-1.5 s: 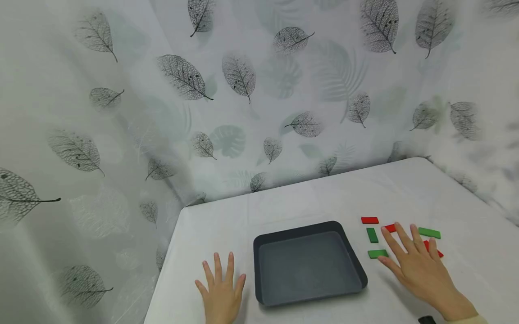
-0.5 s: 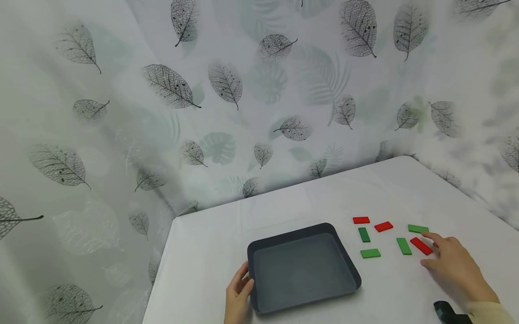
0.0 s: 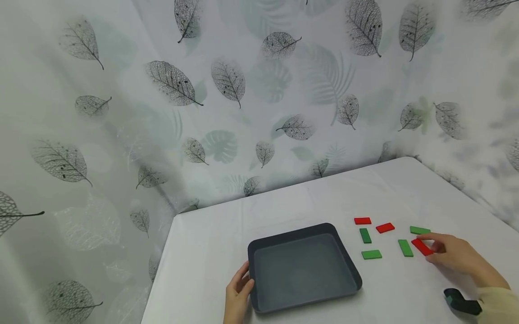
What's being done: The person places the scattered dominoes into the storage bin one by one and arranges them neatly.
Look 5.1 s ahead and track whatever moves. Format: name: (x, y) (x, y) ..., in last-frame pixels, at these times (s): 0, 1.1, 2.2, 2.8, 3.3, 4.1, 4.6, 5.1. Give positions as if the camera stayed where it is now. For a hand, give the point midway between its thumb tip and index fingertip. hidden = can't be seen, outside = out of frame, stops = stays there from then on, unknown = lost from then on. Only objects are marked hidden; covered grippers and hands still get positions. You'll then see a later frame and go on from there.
red domino: (423, 247) (393, 233) (270, 266) (257, 274) stops
right hand: (426, 251) (396, 234) (274, 268) (261, 276) (262, 276) (372, 242) (408, 247) (407, 249)

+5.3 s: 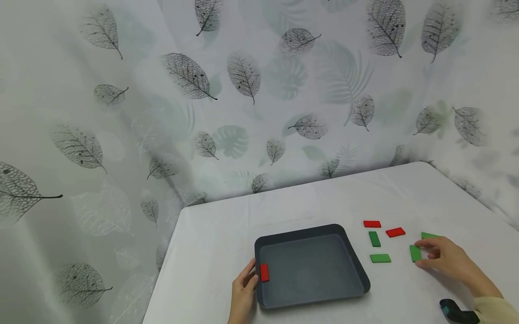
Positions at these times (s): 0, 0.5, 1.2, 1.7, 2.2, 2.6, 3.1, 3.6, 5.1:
light green domino: (415, 253) (382, 231) (301, 238) (275, 254) (271, 267) stops
right hand: (418, 253) (386, 234) (305, 240) (277, 257) (274, 269) (274, 273) (291, 253) (398, 230) (386, 260)

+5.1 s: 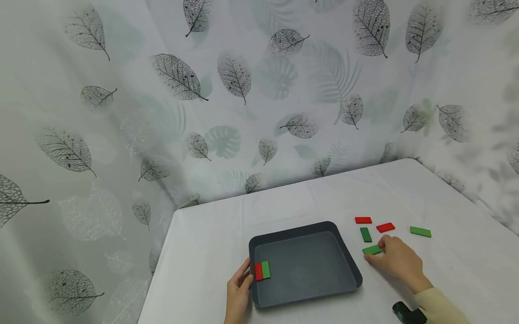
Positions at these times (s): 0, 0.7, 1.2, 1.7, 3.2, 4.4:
light green domino: (372, 250) (376, 234) (348, 221) (297, 236) (272, 268) (275, 269)
right hand: (377, 255) (378, 237) (352, 221) (301, 236) (275, 269) (424, 228)

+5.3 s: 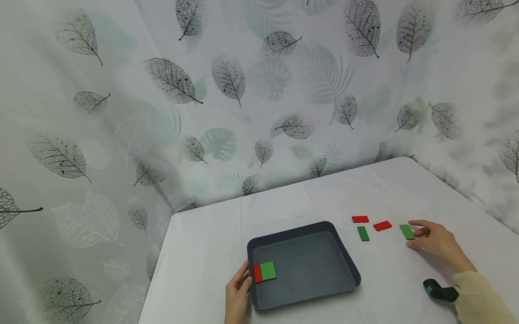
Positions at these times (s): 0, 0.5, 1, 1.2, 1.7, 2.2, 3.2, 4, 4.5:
light green domino: (407, 232) (405, 231) (405, 230) (399, 235) (400, 235) (399, 233) (333, 219) (279, 255) (277, 265)
right hand: (413, 233) (408, 231) (408, 231) (406, 231) (405, 235) (404, 235) (336, 220) (282, 257) (280, 267)

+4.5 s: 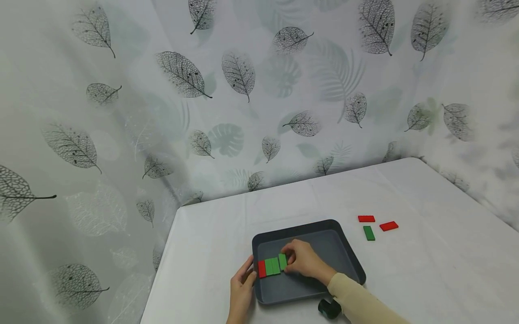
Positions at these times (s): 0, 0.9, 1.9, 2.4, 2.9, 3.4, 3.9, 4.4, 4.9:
red domino: (389, 226) (389, 226) (389, 226) (388, 226) (387, 226) (386, 226) (387, 224) (391, 221) (371, 211)
right hand: (285, 263) (287, 261) (395, 223) (395, 225) (391, 224) (392, 227) (392, 227) (394, 223) (373, 211)

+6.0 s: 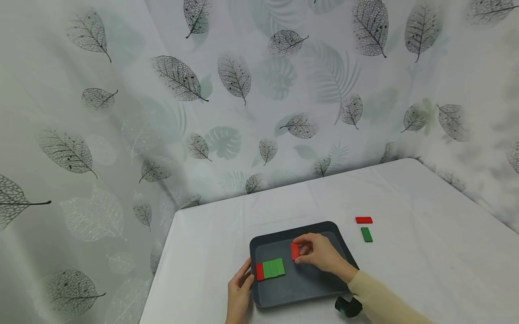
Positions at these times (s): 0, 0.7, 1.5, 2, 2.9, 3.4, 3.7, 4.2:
red domino: (295, 251) (288, 263) stops
right hand: (297, 253) (290, 265) (289, 265) (321, 241) (369, 234) (369, 237) (369, 237) (370, 231)

